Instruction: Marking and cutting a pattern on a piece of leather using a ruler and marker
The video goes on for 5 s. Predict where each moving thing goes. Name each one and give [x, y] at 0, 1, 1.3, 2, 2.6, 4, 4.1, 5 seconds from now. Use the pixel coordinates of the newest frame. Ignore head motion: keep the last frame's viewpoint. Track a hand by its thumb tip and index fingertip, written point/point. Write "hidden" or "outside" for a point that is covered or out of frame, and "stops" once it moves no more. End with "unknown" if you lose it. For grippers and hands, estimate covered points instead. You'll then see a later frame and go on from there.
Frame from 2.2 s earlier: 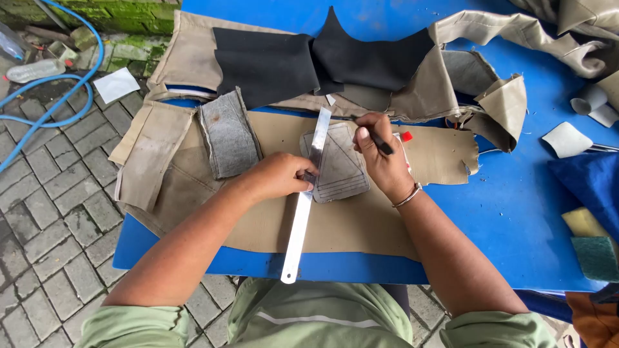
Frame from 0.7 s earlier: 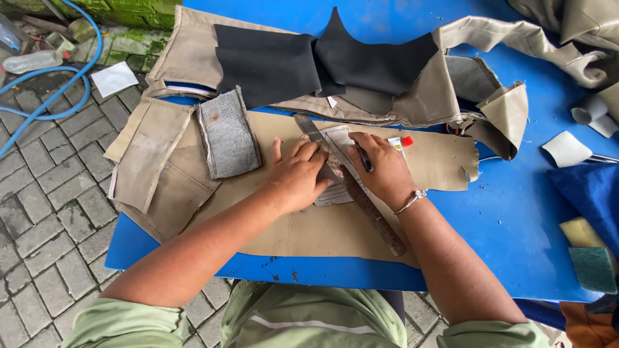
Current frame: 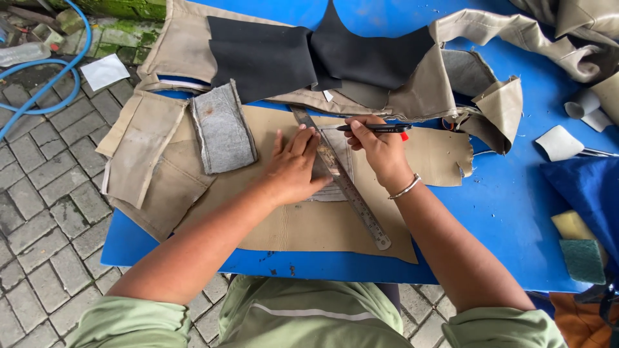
steel ruler: [339, 176] [344, 175] [344, 175] [342, 177] [341, 178] [314, 191] [306, 200] [275, 197]
black marker pen: [375, 128] [363, 137] [361, 127] [354, 132] [350, 133] [356, 129] stops
left hand: [335, 178]/[317, 137] [333, 184]/[320, 144] [332, 172]/[319, 138] [332, 171]/[316, 144] [333, 174]/[318, 140] [307, 180]/[305, 149] [305, 189]/[309, 157] [299, 182]/[305, 150]
right hand: [353, 122]/[348, 120] [343, 130]/[339, 125] [340, 125]/[338, 119] [332, 131]/[330, 124] [330, 132]/[329, 127] [333, 123]/[333, 127] [335, 121]/[333, 125] [330, 136]/[330, 131]

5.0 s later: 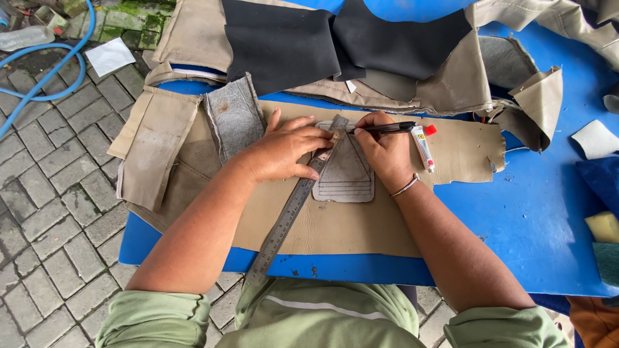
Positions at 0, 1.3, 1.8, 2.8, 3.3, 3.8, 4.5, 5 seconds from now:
steel ruler: [298, 196] [340, 206] stops
black marker pen: [382, 128] [375, 129] [371, 129] [374, 161] [375, 180] [383, 145] [376, 135] [378, 172]
left hand: [324, 181]/[329, 146] [356, 186]/[334, 141] [350, 192]/[335, 139] [344, 191]/[335, 139] [314, 171]/[335, 138] [347, 192]/[334, 138] [349, 190]/[334, 138] [336, 189]/[336, 137]
right hand: [355, 131]/[355, 125] [352, 129]/[352, 124] [349, 128]/[351, 123] [352, 164]/[350, 159] [353, 178]/[351, 174] [358, 146]/[356, 140] [353, 134]/[353, 126] [353, 173]/[353, 167]

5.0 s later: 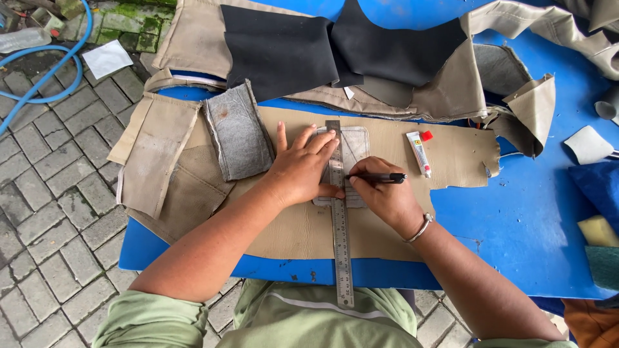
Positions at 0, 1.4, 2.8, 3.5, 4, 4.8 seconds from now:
steel ruler: [339, 213] [380, 170] [353, 193] stops
black marker pen: [376, 177] [410, 193] [375, 199] [361, 160] [357, 163] [374, 176]
left hand: [335, 194]/[334, 142] [361, 259]/[354, 211] [362, 245]/[343, 207] [368, 241]/[346, 195] [368, 240]/[345, 195] [366, 235]/[346, 197]
right hand: [351, 178]/[351, 172] [396, 188]/[397, 170] [368, 201]/[359, 184] [336, 159]/[332, 163] [334, 161]/[330, 164] [355, 175]/[353, 173]

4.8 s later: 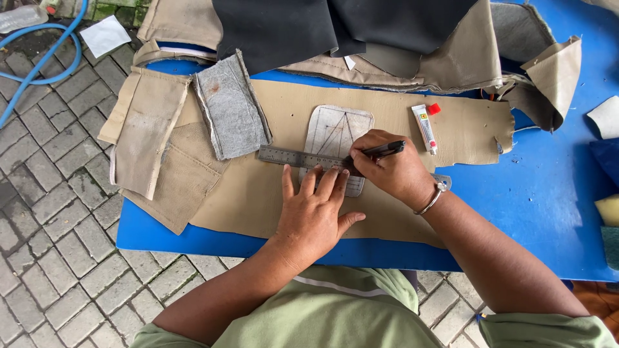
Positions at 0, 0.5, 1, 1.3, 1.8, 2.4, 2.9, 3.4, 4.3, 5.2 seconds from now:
steel ruler: [354, 168] [355, 168] [356, 174] [359, 173] [355, 152] stops
black marker pen: [374, 153] [391, 154] [385, 179] [383, 178] [376, 163] [377, 166] [378, 163] [363, 123] [357, 129] [380, 136]
left hand: [365, 214]/[344, 175] [364, 214]/[343, 176] [356, 213]/[344, 182] [356, 214]/[347, 191] [352, 216]/[348, 192] [362, 212]/[343, 176] [367, 205]/[343, 162] [371, 201]/[344, 161] [367, 198]/[343, 160] [366, 198]/[344, 162]
right hand: [354, 151]/[352, 149] [368, 152]/[366, 154] [366, 183]/[366, 158] [368, 182]/[368, 158] [365, 162]/[363, 150] [368, 162]/[365, 159] [369, 159]/[363, 150] [336, 132]/[335, 127] [338, 135]/[335, 132] [359, 141]/[359, 139]

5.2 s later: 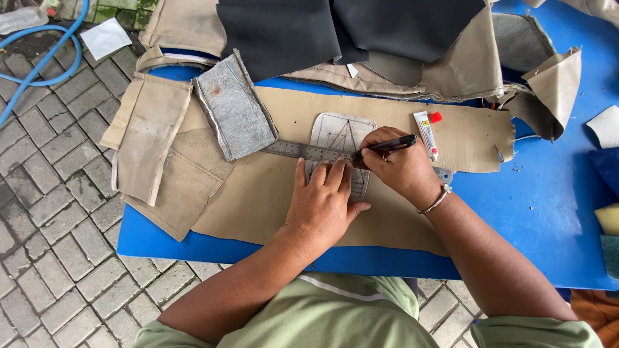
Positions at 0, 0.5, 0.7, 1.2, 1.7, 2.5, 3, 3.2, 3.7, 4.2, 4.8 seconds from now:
steel ruler: [357, 160] [359, 168] [375, 168] [395, 148] [401, 134] stops
black marker pen: [386, 146] [381, 178] [386, 177] [407, 166] [402, 158] stops
small white glue tube: [427, 135] [427, 135] [427, 135] [427, 135] [427, 130] [394, 116] [358, 113] [362, 128] [368, 144] [369, 156] [372, 174]
left hand: [369, 206]/[347, 169] [335, 217]/[329, 191] [327, 207]/[328, 193] [329, 214]/[328, 200] [338, 226]/[332, 187] [327, 158]/[326, 138] stops
right hand: [363, 148]/[362, 146] [367, 176]/[366, 156] [372, 176]/[372, 152] [409, 165]/[405, 148] [433, 149]/[443, 120] [371, 133]/[377, 114] [345, 124]/[349, 116] [349, 139]/[356, 132] [350, 154]/[359, 148] [353, 165]/[364, 160] [356, 178]/[366, 174]

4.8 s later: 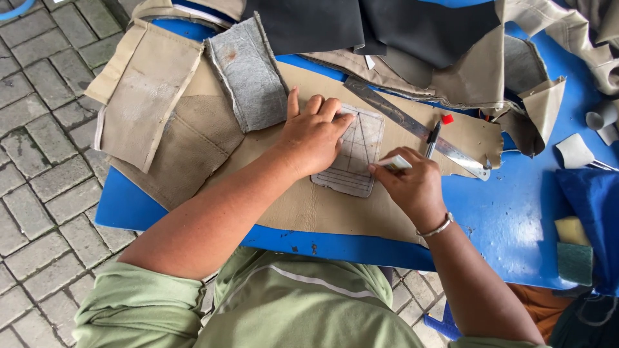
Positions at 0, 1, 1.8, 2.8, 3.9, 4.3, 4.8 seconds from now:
small white glue tube: [392, 164] [368, 92] [412, 108] [349, 112] [354, 174] [376, 178] [395, 182]
left hand: [339, 143]/[347, 121] [344, 171]/[350, 147] [332, 139]/[337, 126] [321, 125]/[315, 120] [318, 168]/[325, 113] [315, 169]/[335, 138] [333, 180]/[346, 144]
right hand: [370, 167]/[382, 164] [349, 101]/[359, 96] [390, 116]/[402, 115] [332, 115]/[342, 114] [334, 176]/[343, 178] [356, 178]/[366, 179] [374, 181]/[384, 182]

